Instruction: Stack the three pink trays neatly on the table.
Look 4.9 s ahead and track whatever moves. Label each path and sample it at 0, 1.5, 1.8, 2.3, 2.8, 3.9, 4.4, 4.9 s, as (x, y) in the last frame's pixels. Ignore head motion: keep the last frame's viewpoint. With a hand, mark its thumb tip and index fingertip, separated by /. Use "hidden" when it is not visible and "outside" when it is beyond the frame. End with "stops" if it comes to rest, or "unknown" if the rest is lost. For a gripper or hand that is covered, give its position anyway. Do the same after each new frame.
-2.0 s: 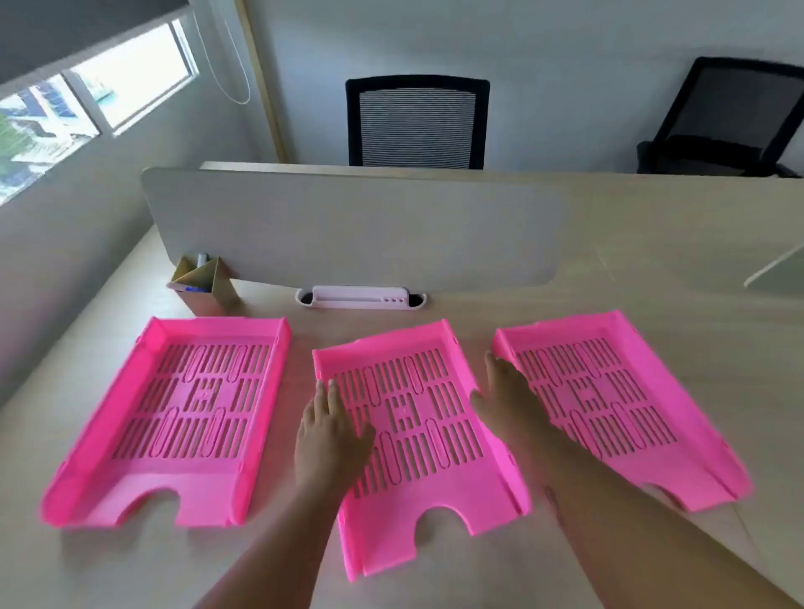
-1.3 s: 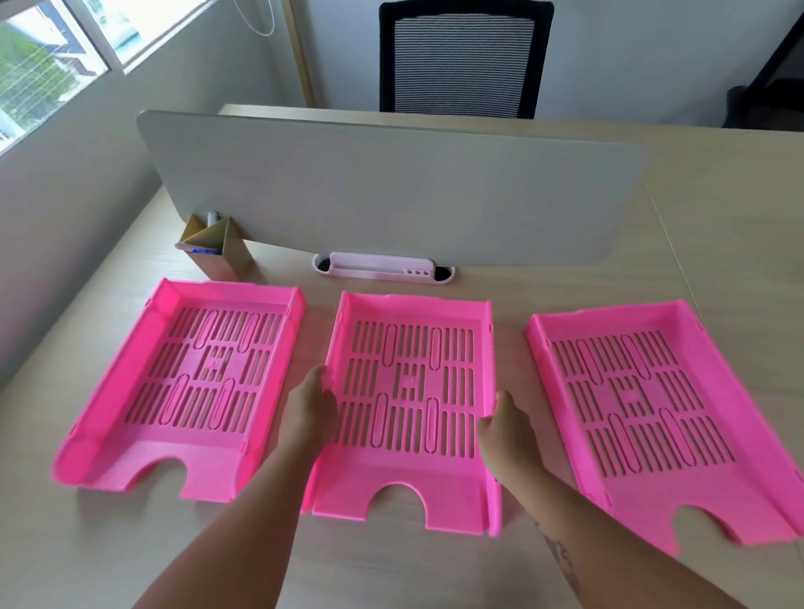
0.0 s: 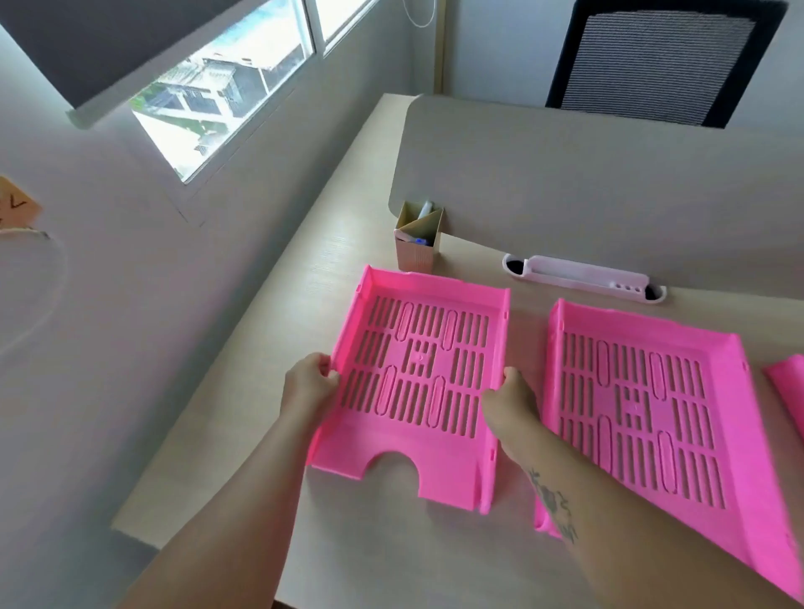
pink plastic letter tray: (641, 421) (641, 421) (641, 421) (606, 405) (593, 395) (601, 392) stops
pink plastic letter tray: (415, 374) (661, 425) (646, 406) (615, 388) (600, 382) (607, 371) stops
pink plastic letter tray: (791, 383) (791, 383) (791, 383) (791, 383) (791, 383) (791, 383) outside outside
left hand: (329, 374)/(333, 366) (567, 408)/(589, 446) (563, 389)/(590, 421) (525, 396)/(550, 421) (517, 427)/(534, 430) outside outside (780, 420)/(784, 434)
right hand: (499, 395)/(508, 367) outside/(784, 438) (798, 427)/(766, 418) (765, 433)/(711, 442) (705, 505)/(703, 493) outside outside outside

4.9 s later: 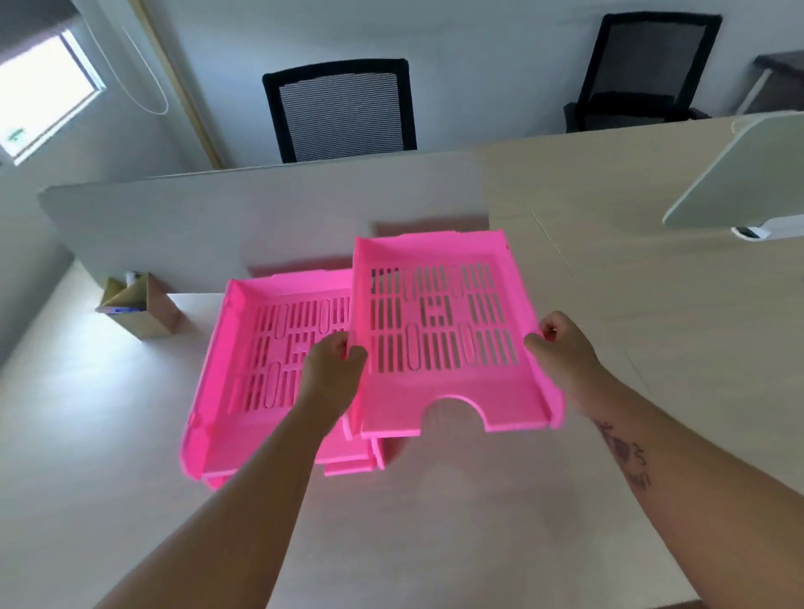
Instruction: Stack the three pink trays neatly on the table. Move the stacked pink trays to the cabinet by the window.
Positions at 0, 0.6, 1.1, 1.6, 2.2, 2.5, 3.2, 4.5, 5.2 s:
pink plastic letter tray: (299, 383) (299, 383) (299, 383) (294, 378) (293, 374) (286, 376) outside hidden hidden
pink plastic letter tray: (293, 364) (293, 364) (293, 364) (291, 361) (290, 352) (278, 349) outside hidden hidden
pink plastic letter tray: (438, 326) (285, 345) (284, 344) (283, 343) (279, 332) (266, 324) outside hidden hidden
left hand: (355, 354)/(366, 362) (171, 380)/(193, 385) (180, 365)/(203, 374) (194, 435)/(212, 418) (180, 408)/(216, 404) (150, 403)/(192, 401) unknown
right hand: (533, 341)/(539, 338) (361, 357)/(362, 358) (354, 355)/(361, 354) (340, 399)/(359, 371) (329, 390)/(350, 385) (337, 373)/(352, 376) outside unknown

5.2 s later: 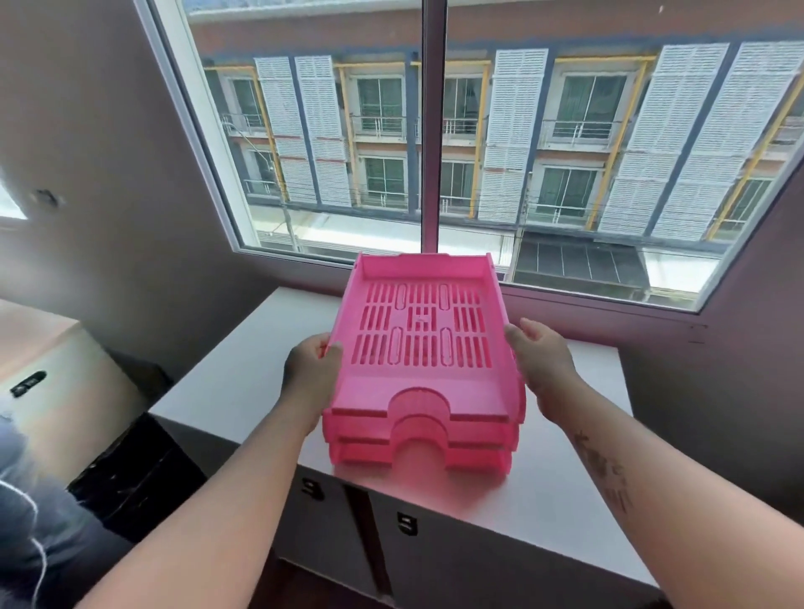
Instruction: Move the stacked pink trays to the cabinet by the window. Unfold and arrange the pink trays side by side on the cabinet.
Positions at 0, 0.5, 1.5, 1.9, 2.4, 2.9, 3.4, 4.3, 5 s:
pink plastic letter tray: (421, 383) (421, 383) (421, 383) (421, 383) (421, 383) (421, 383) (421, 383) (421, 383) (406, 364)
pink plastic letter tray: (421, 360) (421, 360) (421, 360) (421, 360) (424, 360) (417, 348) (467, 331) (553, 403) (542, 396)
pink plastic letter tray: (421, 334) (320, 305) (282, 339) stops
left hand: (334, 340)/(351, 347) (208, 312)/(226, 305) (201, 339)/(212, 333) (216, 301)/(216, 295) (341, 346)/(336, 334) (333, 339)/(336, 328) (376, 332)/(383, 340) (481, 400)/(471, 371) (428, 422)/(422, 400)
right hand: (507, 324)/(508, 321) (385, 305)/(396, 296) (318, 355)/(335, 345) (306, 315)/(319, 302) (489, 339)/(482, 348) (484, 369)/(474, 370) (553, 350)/(540, 352) (659, 434)/(644, 442) (494, 456)/(513, 422)

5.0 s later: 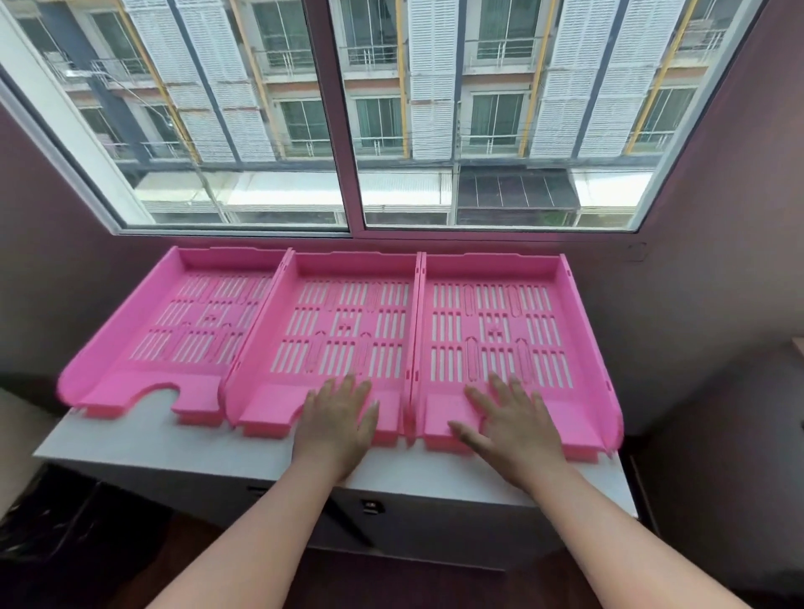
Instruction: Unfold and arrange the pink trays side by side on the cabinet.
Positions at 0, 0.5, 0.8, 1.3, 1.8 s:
pink plastic letter tray: (343, 339) (337, 330) (325, 331) (318, 326) (325, 328)
left hand: (376, 399)/(368, 374) (377, 391)/(371, 363) (286, 365)/(263, 330) (250, 356)/(243, 330) (250, 369)/(240, 327)
right hand: (451, 424)/(467, 379) (445, 402)/(462, 368) (361, 362)/(382, 329) (285, 410)/(326, 362) (379, 370)/(406, 330)

